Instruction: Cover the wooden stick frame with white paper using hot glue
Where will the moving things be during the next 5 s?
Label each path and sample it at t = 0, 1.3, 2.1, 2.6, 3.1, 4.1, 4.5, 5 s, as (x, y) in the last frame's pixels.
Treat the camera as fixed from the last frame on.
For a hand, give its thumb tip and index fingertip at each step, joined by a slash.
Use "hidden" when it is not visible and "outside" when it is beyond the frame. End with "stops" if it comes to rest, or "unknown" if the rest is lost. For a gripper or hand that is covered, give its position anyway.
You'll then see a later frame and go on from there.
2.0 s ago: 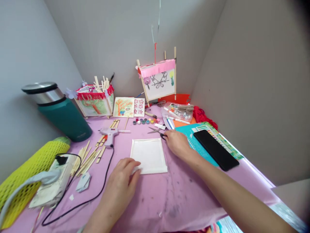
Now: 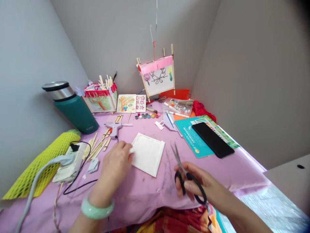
black-handled scissors: (182, 170) (164, 194) (163, 193) (181, 153) stops
left hand: (131, 155)/(133, 151) (151, 172)/(154, 176) (149, 171)/(151, 174) (128, 176)/(132, 173) (149, 175)/(154, 175) (149, 174)/(153, 175) (149, 173)/(154, 174) (127, 155)/(127, 150)
right hand: (183, 182)/(177, 174) (172, 193)/(158, 202) (167, 195)/(155, 201) (189, 157)/(185, 154) (157, 175)/(158, 177) (159, 174)/(155, 177) (156, 172)/(154, 176) (162, 168)/(158, 169)

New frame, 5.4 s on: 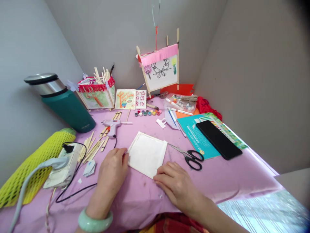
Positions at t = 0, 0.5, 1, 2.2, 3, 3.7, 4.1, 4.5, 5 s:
white paper-covered stick frame: (147, 155) (143, 162) (154, 152) (150, 149) (150, 149) (151, 149) (153, 151) (153, 151) (150, 149)
black-handled scissors: (187, 155) (186, 154) (190, 158) (196, 188) (181, 190) (181, 186) (188, 169) (187, 154) (190, 155)
left hand: (125, 154)/(128, 150) (122, 144)/(127, 143) (149, 129)/(156, 128) (160, 169)/(166, 172) (160, 167)/(163, 173) (160, 166)/(164, 172) (146, 148)/(147, 149) (147, 154)/(151, 154) (156, 171)/(162, 172)
right hand: (158, 180)/(155, 182) (190, 154)/(187, 153) (197, 164)/(196, 162) (203, 201)/(193, 180) (192, 204)/(183, 193) (187, 194)/(181, 189) (196, 177)/(187, 167) (190, 160)/(188, 161) (166, 168)/(166, 171)

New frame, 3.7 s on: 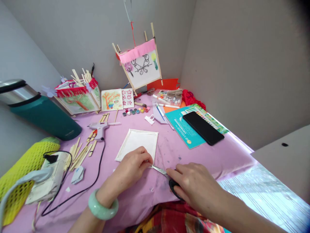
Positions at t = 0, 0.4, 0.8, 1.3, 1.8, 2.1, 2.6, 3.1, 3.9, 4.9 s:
white paper-covered stick frame: (139, 146) (141, 148) (140, 148) (138, 146) (137, 145) (137, 148) (137, 146) (137, 146) (137, 146) (129, 138)
black-handled scissors: (169, 177) (174, 159) (174, 146) stops
left hand: (149, 161)/(153, 167) (133, 146)/(135, 147) (135, 151)/(139, 151) (146, 167)/(152, 166) (146, 167)/(152, 168) (133, 169)/(140, 159) (137, 169)/(143, 165) (132, 168)/(138, 163) (122, 167)/(130, 159) (113, 121)/(114, 120)
right hand: (176, 183)/(171, 179) (183, 166)/(175, 158) (177, 152)/(176, 152) (155, 162)/(156, 165) (153, 164)/(154, 164) (155, 157)/(153, 161) (149, 165)/(147, 169) (144, 170)/(143, 167) (141, 168)/(139, 171) (147, 130)/(148, 128)

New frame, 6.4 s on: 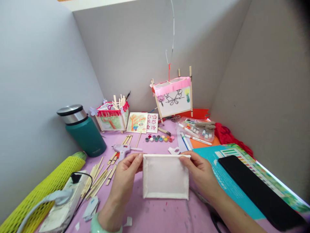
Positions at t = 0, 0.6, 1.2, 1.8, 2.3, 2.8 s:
white paper-covered stick frame: (166, 177) (167, 177) (165, 178) (178, 206) (178, 209) (168, 190)
lilac hot glue gun: (122, 150) (122, 150) (122, 150) (119, 153) (119, 129) (189, 153)
left hand: (144, 154)/(147, 160) (144, 155)/(146, 155) (148, 156)/(148, 153) (156, 162)/(157, 163) (158, 165)/(159, 167) (152, 160)/(151, 155)
right hand: (180, 156)/(179, 160) (181, 157)/(179, 160) (179, 157)/(177, 160) (118, 158)/(124, 162) (114, 141)/(117, 144) (178, 171)/(167, 163)

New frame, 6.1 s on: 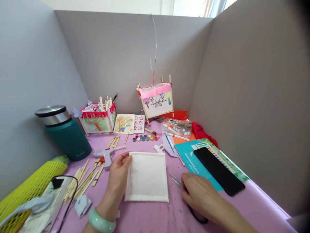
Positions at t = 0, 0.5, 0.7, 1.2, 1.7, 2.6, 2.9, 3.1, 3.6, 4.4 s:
white paper-covered stick frame: (147, 177) (154, 184) (153, 181) (153, 188) (152, 197) stops
black-handled scissors: (185, 190) (159, 147) (150, 142) (151, 143) (153, 160) stops
left hand: (135, 155)/(131, 153) (141, 158)/(140, 154) (138, 156)/(139, 153) (141, 160)/(144, 157) (141, 170)/(144, 168) (140, 170)/(142, 170) (140, 170)/(142, 169) (140, 170)/(142, 170) (140, 170)/(142, 170) (141, 170)/(144, 166)
right hand: (188, 188)/(185, 190) (160, 142)/(159, 140) (152, 143)/(151, 145) (155, 144)/(152, 147) (154, 162)/(154, 164) (153, 162)/(152, 164) (153, 160)/(152, 162) stops

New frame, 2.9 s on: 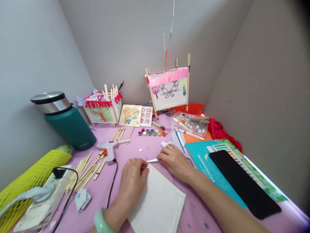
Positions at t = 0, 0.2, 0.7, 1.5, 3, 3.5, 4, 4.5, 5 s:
right hand: (160, 159)/(158, 161) (159, 159)/(158, 162) (160, 159)/(159, 162) (161, 160)/(160, 161) (161, 163)/(161, 165) (162, 163)/(160, 164) (162, 164)/(160, 166) stops

